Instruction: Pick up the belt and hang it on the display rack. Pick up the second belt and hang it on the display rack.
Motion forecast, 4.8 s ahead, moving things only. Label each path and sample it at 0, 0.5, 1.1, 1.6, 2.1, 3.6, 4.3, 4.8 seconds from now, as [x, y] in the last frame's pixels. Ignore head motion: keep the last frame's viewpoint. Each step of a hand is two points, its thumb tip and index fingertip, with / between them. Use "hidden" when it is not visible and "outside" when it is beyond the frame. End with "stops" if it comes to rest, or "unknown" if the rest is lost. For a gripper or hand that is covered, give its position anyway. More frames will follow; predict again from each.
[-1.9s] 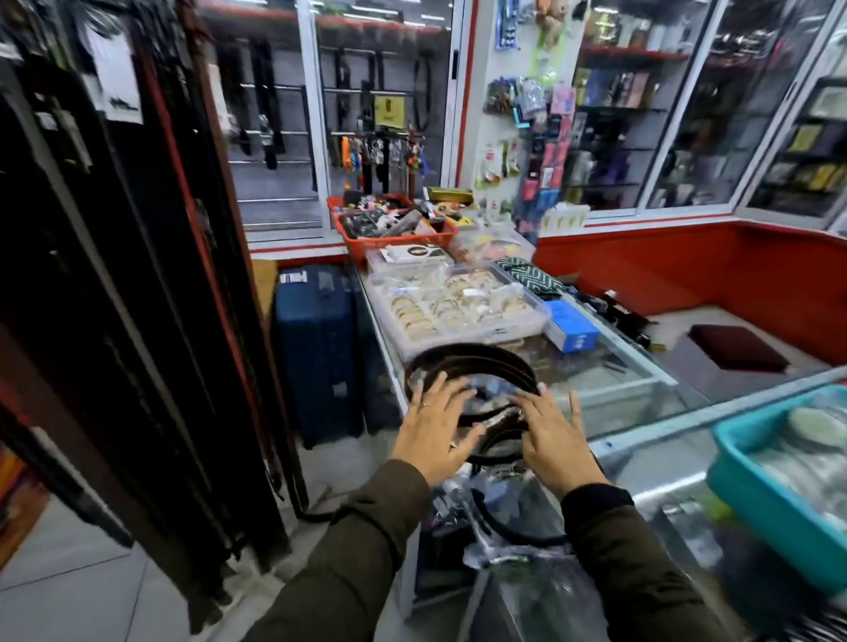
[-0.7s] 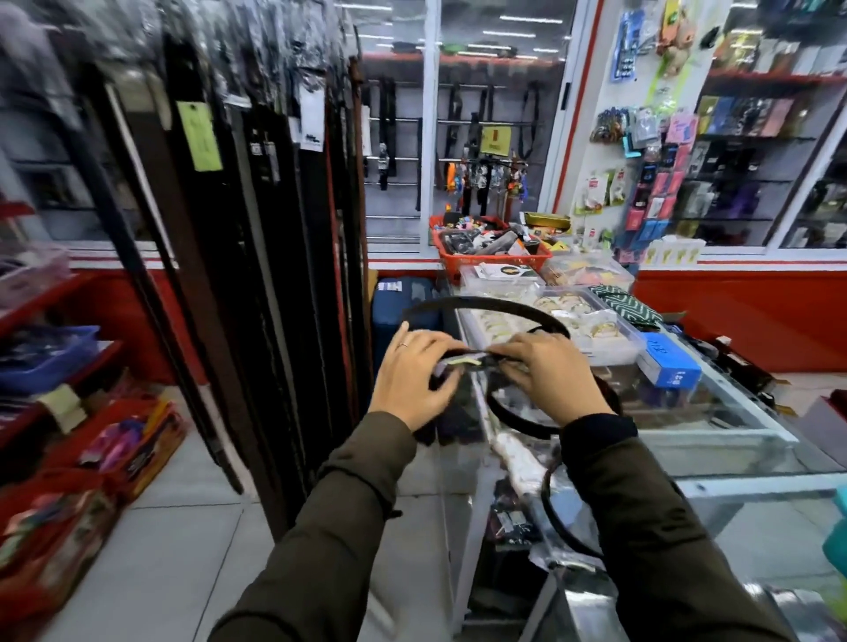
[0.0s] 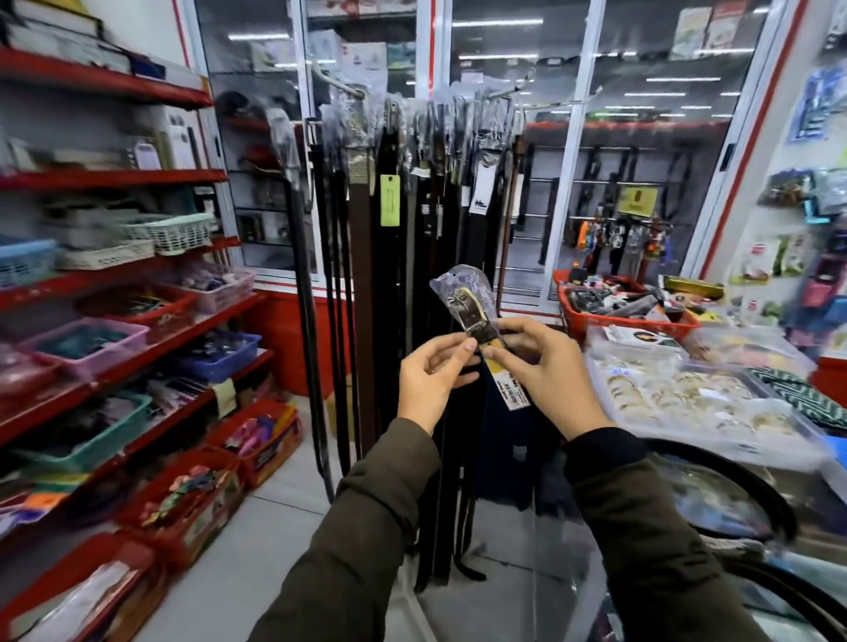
dark leather belt with wrapped buckle and barcode tag: [466, 417] [429, 391] [360, 320] [349, 301] [365, 303] hidden hidden [357, 321]
dark brown leather belt with yellow tag: [761, 602] hidden hidden hidden hidden [792, 637] [647, 596] [502, 519]
left hand: [469, 345]/[470, 338] [418, 283]/[421, 271] [330, 150]/[332, 143] [311, 101]/[317, 109] [338, 129]/[342, 131] outside/[750, 628] [630, 601]/[644, 588] [494, 417]/[493, 429]
right hand: [483, 348]/[488, 323] [430, 291]/[431, 270] [350, 163]/[359, 155] [329, 112]/[336, 117] [363, 149]/[363, 142] outside outside/[664, 630] [498, 467]/[508, 463]

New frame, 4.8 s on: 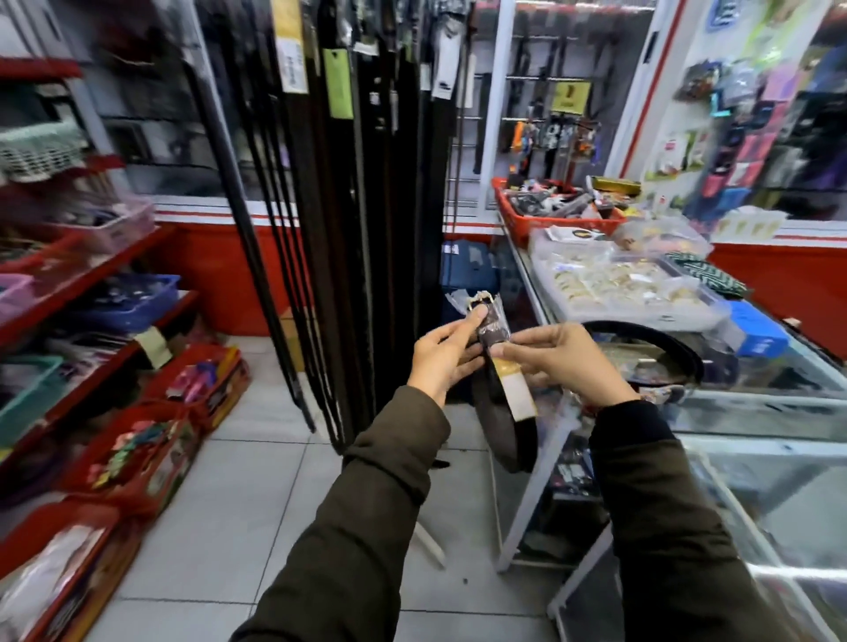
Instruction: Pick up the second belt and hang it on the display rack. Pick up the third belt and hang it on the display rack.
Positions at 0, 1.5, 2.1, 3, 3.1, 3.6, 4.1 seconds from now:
dark brown leather belt with yellow tag: [503, 397] [299, 204] [305, 203] [325, 150] stops
left hand: [485, 310]/[479, 324] outside outside [508, 267]/[504, 236] [534, 285]/[530, 256] [644, 397]/[627, 366] [608, 383]/[599, 379]
right hand: [495, 354]/[502, 349] outside [301, 11]/[298, 1] [530, 269]/[536, 243] [558, 289]/[563, 265] [665, 399]/[661, 375] [632, 391]/[629, 388]

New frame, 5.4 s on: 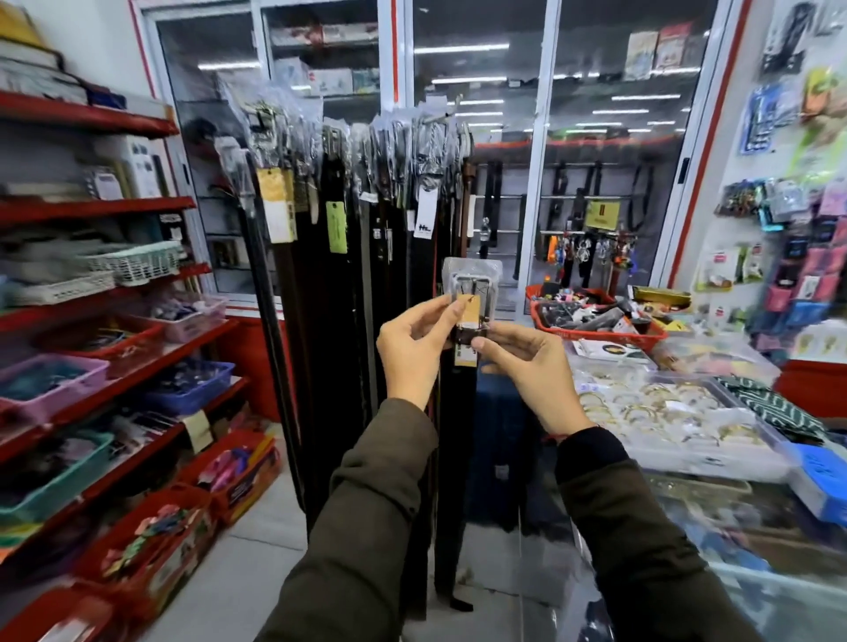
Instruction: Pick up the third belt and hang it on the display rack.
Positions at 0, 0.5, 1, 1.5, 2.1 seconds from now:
black leather belt with silver buckle: [454, 430] [452, 328] [455, 305] stops
left hand: [459, 305]/[455, 296] [450, 184]/[446, 177] [450, 154]/[451, 151] [434, 174]/[428, 145] [425, 195]/[415, 152]
right hand: [477, 345]/[480, 326] [474, 195]/[476, 184] [471, 158]/[479, 144] [474, 187]/[480, 154] [437, 213]/[451, 164]

